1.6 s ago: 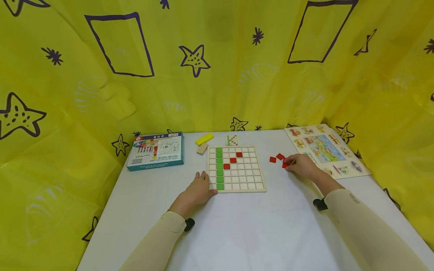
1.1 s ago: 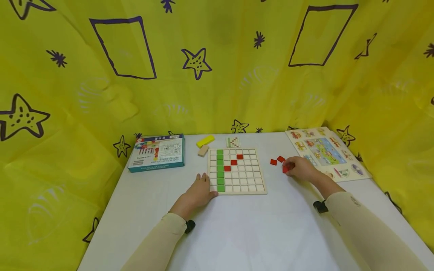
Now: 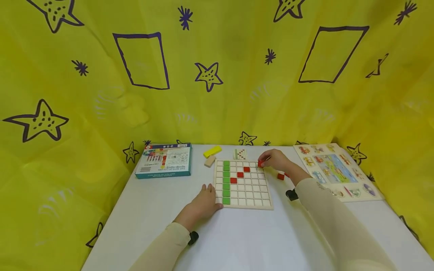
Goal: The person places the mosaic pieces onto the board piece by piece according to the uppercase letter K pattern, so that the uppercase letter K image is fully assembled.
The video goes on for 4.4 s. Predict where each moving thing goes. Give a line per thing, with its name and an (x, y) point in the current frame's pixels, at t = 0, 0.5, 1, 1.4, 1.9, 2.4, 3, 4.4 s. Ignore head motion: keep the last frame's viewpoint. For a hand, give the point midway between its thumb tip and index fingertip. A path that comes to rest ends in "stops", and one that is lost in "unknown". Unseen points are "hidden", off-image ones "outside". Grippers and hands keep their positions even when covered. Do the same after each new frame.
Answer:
red square mosaic tile: (281, 177) (281, 177) (281, 177) (281, 177) (282, 179) (282, 178) (281, 178) (241, 187)
right hand: (263, 163) (257, 164) (256, 165) (269, 170) (281, 183) (283, 180) (282, 180) (242, 187)

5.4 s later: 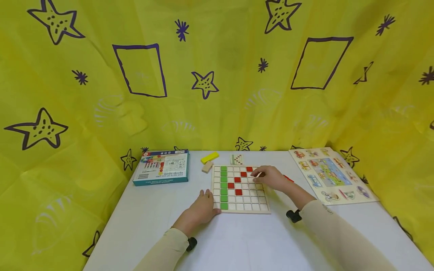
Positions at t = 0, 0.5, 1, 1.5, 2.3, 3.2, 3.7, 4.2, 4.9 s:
red square mosaic tile: (291, 180) (291, 180) (289, 181) (287, 180) (250, 197) stops
red square mosaic tile: (285, 177) (285, 177) (285, 177) (285, 177) (285, 177) (285, 177) (284, 178) (283, 177) (270, 182)
right hand: (256, 179) (285, 175) (294, 182) (291, 181) (253, 196) (257, 185) (289, 174) (288, 178) (274, 183)

